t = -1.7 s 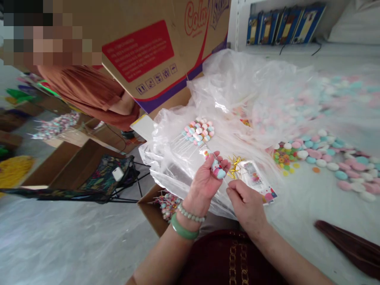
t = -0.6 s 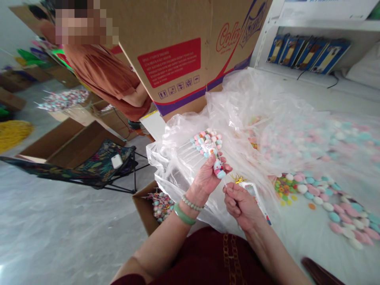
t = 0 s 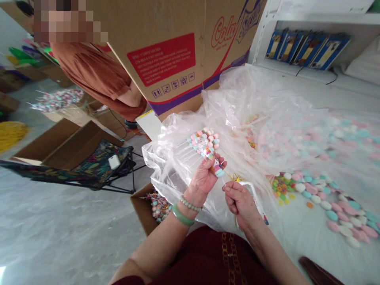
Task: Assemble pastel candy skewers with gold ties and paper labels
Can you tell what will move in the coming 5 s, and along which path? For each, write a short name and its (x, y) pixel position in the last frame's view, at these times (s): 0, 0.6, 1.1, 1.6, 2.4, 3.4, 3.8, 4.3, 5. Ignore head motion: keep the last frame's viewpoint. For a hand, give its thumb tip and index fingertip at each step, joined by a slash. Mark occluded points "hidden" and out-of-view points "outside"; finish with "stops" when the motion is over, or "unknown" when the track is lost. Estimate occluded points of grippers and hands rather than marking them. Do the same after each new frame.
pastel candy skewer in printed wrapper: (216, 165) (218, 165) (225, 163) (219, 165) (213, 166) (219, 164) (216, 164) (216, 163) (219, 161)
left hand: (214, 157)/(213, 154) (214, 156)/(221, 159) (222, 160)/(233, 170) (215, 158)/(217, 161) (207, 155)/(208, 156) (216, 161)/(224, 163) (214, 159)/(221, 158) (217, 160)/(222, 160) (217, 168)/(217, 166)
right hand: (225, 187)/(225, 190) (226, 187)/(227, 191) (228, 184)/(230, 189) (228, 185)/(229, 187) (225, 187)/(225, 189) (230, 185)/(226, 188) (223, 185)/(221, 189) (219, 181)/(221, 186) (227, 181)/(226, 183)

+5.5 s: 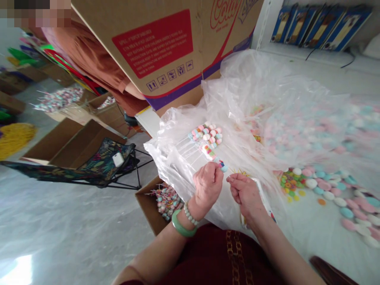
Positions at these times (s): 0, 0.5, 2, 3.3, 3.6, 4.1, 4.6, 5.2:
pastel candy skewer in printed wrapper: (215, 158) (223, 157) (217, 165) (215, 164) (213, 163) (218, 161) (215, 166) (219, 162)
left hand: (218, 170)/(220, 171) (217, 163)/(221, 165) (220, 157)/(220, 156) (214, 153)/(216, 154) (210, 152)/(212, 154) (223, 163)/(222, 157) (217, 157)/(219, 162) (232, 173)/(227, 160)
right hand: (228, 178)/(229, 181) (232, 177)/(230, 181) (223, 182)/(223, 187) (225, 185)/(226, 185) (224, 183)/(225, 186) (226, 182)/(227, 184) (228, 181)/(229, 185) (228, 179)/(230, 181)

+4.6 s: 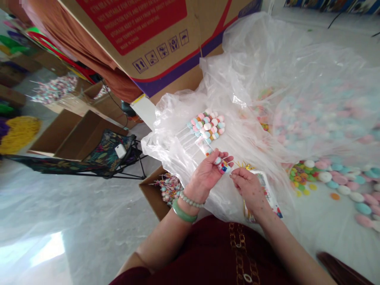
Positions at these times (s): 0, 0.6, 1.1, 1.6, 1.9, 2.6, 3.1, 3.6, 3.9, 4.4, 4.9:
pastel candy skewer in printed wrapper: (217, 159) (221, 155) (225, 152) (225, 151) (225, 150) (225, 152) (224, 152) (221, 154) (215, 156) (206, 153) (223, 160)
left hand: (218, 149)/(220, 155) (235, 167)/(230, 152) (226, 153)/(233, 153) (223, 150)/(227, 151) (227, 152)/(224, 161) (227, 164)/(229, 166) (231, 171)/(233, 176) (222, 168)/(225, 171) (221, 174)/(224, 178) (213, 171)/(209, 167) (218, 178)/(222, 170)
right hand: (231, 175)/(232, 180) (231, 174)/(233, 175) (230, 171)/(232, 174) (233, 170)/(234, 172) (233, 169)/(235, 172) (235, 171)/(236, 173) (232, 168)/(238, 173) (227, 177)/(229, 182) (225, 173)/(225, 181) (221, 182)/(218, 187) (221, 191)/(222, 198)

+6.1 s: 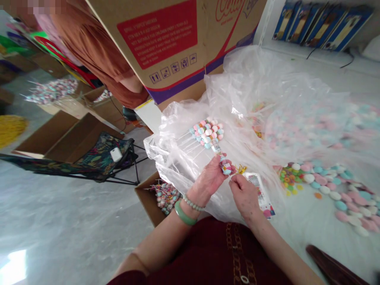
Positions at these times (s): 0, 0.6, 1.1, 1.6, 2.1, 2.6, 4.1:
pastel candy skewer in printed wrapper: (223, 161) (225, 157) (222, 159) (211, 170) (222, 159) (209, 162) (214, 161)
left hand: (220, 154)/(227, 157) (226, 172)/(222, 164) (218, 171)/(220, 174) (226, 182)/(228, 186) (226, 173)/(230, 178) (224, 171)/(229, 169) (221, 176)/(222, 182)
right hand: (230, 182)/(231, 187) (233, 178)/(232, 184) (230, 180)/(231, 186) (231, 177)/(228, 179) (236, 177)/(233, 177) (225, 180)/(227, 171) (242, 174)/(238, 172)

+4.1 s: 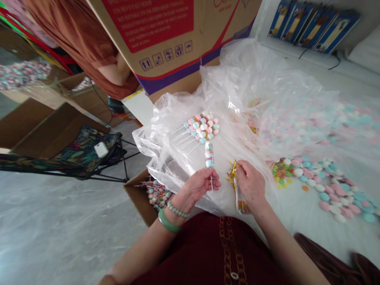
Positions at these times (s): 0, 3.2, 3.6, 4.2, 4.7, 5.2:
pastel candy skewer in printed wrapper: (210, 156) (224, 218) (210, 213) (190, 206) (160, 202) hidden
clear wrapper with colorful print: hidden hidden hidden hidden (245, 192) (256, 190)
gold twist tie: (234, 168) hidden hidden (203, 190) hidden hidden
left hand: (216, 171)/(217, 177) (207, 219)/(202, 220) (207, 183)/(209, 188) (197, 195)/(205, 211) (160, 208)/(161, 200) unknown
right hand: (237, 169)/(233, 167) (209, 215)/(210, 218) (218, 185)/(215, 190) (204, 193)/(209, 198) (247, 189)/(245, 187) (265, 187)/(265, 187)

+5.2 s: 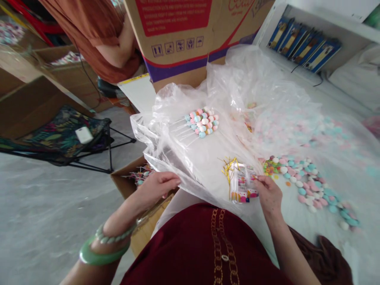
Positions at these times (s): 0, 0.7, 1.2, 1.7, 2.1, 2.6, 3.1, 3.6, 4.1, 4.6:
pink and white candy skewer: hidden hidden (198, 124) (206, 120) (216, 140) (223, 141) (216, 165) stops
clear wrapper with colorful print: (247, 182) (213, 173) (181, 157) (178, 158) (191, 152) (208, 157) (195, 150) stops
right hand: (256, 180)/(256, 180) (218, 165)/(220, 172) (193, 133)/(194, 135) (202, 135)/(203, 136) (211, 161)/(212, 165) (221, 162)/(219, 170) (224, 189)/(226, 200) (225, 188)/(225, 195) (226, 191)/(229, 201) (230, 191)/(228, 197)

